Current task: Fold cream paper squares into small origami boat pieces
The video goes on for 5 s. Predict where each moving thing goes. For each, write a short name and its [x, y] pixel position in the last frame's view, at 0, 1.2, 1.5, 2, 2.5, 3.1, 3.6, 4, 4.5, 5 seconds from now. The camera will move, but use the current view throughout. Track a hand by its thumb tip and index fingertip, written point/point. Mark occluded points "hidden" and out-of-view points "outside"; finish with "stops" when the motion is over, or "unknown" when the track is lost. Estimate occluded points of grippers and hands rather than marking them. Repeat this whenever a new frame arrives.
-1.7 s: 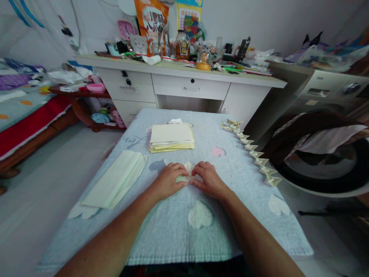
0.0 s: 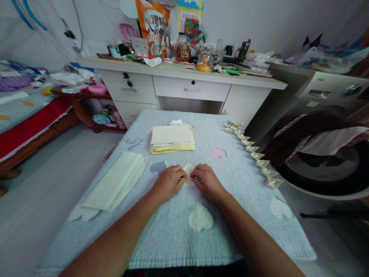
left hand: [185, 179]/[187, 181] [185, 176]/[183, 179] [188, 180]/[189, 178] [190, 176]/[190, 177] [188, 176]/[188, 177] [185, 175]/[191, 171] [186, 174]/[192, 173] [180, 175]/[183, 163] [175, 172]/[180, 163] [176, 177]/[180, 163]
right hand: [193, 179]/[190, 179] [199, 175]/[200, 178] [199, 175]/[200, 177] [203, 175]/[203, 177] [202, 173]/[204, 176] [204, 171]/[206, 172] [195, 171]/[191, 169] [189, 175]/[190, 172] [184, 176]/[190, 171] [189, 176]/[198, 168]

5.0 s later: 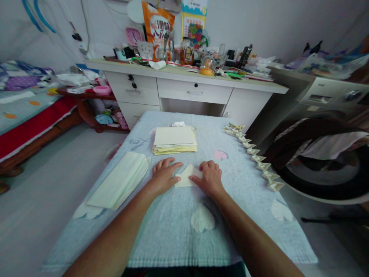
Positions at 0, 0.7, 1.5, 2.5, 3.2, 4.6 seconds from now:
folded cream paper sheet: [189, 177] [191, 178] [192, 176] [192, 173] [206, 162] [193, 175]
left hand: [178, 178]/[182, 165] [176, 178]/[182, 166] [189, 180]/[190, 164] [196, 173]/[194, 165] [193, 176]/[188, 159] [183, 182]/[185, 184]
right hand: [191, 177]/[200, 170] [210, 176]/[215, 167] [202, 180]/[202, 171] [196, 174]/[192, 168] [208, 168]/[207, 167] [210, 180]/[204, 179]

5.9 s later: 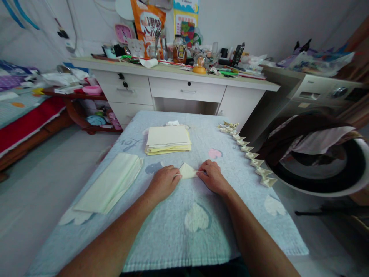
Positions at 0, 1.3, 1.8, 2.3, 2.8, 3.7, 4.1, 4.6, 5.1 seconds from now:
left hand: [181, 175]/[179, 180] [174, 173]/[173, 180] [174, 174]/[171, 180] [174, 176]/[171, 179] [174, 176]/[176, 173] [181, 185]/[189, 178] [182, 186]/[188, 178] [173, 188]/[181, 178] [163, 183]/[172, 177]
right hand: [198, 173]/[198, 175] [198, 171]/[200, 173] [198, 171]/[201, 174] [198, 171]/[201, 174] [198, 171]/[201, 174] [206, 165]/[207, 166] [193, 173]/[190, 174] [190, 173]/[190, 173] [182, 175]/[190, 172]

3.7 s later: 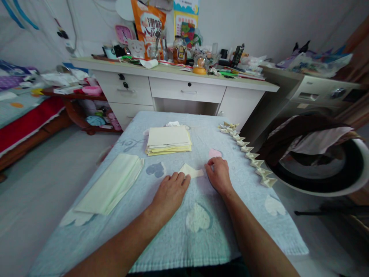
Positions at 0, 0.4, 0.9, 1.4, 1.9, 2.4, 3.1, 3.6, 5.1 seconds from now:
folded cream paper sheet: [188, 172] [186, 171] [185, 172] [182, 174] [183, 172] [186, 174] [184, 174] [182, 171] [182, 182]
left hand: [182, 186]/[190, 178] [183, 186]/[189, 178] [174, 189]/[182, 179] [164, 184]/[173, 177] [176, 178]/[174, 178] [172, 179]/[171, 177] [168, 177]/[173, 174] [168, 181]/[176, 171] [170, 166]/[171, 163]
right hand: [207, 165]/[207, 166] [193, 173]/[191, 174] [190, 174]/[191, 173] [182, 175]/[190, 173] [182, 176]/[191, 173] [201, 174]/[208, 167] [187, 182]/[186, 175] [187, 175]/[187, 176] [182, 180]/[186, 183]

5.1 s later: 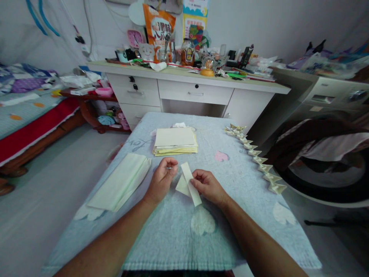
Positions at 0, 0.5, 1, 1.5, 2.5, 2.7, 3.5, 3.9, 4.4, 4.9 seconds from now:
left hand: [177, 167]/[177, 164] [194, 188]/[191, 178] [193, 190]/[189, 177] [190, 186]/[187, 176] [187, 186]/[189, 170] [187, 187]/[190, 167] [186, 178]/[187, 168] [184, 180]/[187, 170] [184, 181]/[189, 170] [186, 176]/[186, 171]
right hand: [189, 182]/[193, 185] [190, 178]/[194, 179] [189, 180]/[193, 180] [188, 181]/[191, 181] [190, 182]/[190, 175] [192, 180]/[190, 176] [195, 183]/[190, 174] [196, 182]/[187, 174] [197, 180]/[189, 175] [194, 183]/[189, 173]

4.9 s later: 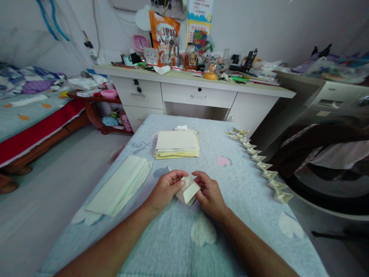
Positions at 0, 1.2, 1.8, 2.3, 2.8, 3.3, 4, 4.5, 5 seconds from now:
folded cream paper sheet: [188, 189] [188, 191] [188, 188] [190, 181] [192, 180] [192, 181] [193, 181] stops
left hand: [187, 182]/[188, 176] [186, 183]/[189, 178] [187, 182]/[189, 175] [187, 182]/[183, 164] [186, 189]/[189, 185] [187, 191]/[188, 191] [188, 192]/[188, 192] [188, 192]/[189, 192] [188, 191]/[193, 190]
right hand: [196, 189]/[191, 178] [195, 183]/[195, 190] [192, 184]/[194, 187] [194, 181]/[196, 184] [193, 184]/[195, 183] [192, 186]/[195, 184] [189, 191]/[194, 183] [189, 194]/[193, 182] [191, 190]/[196, 182]

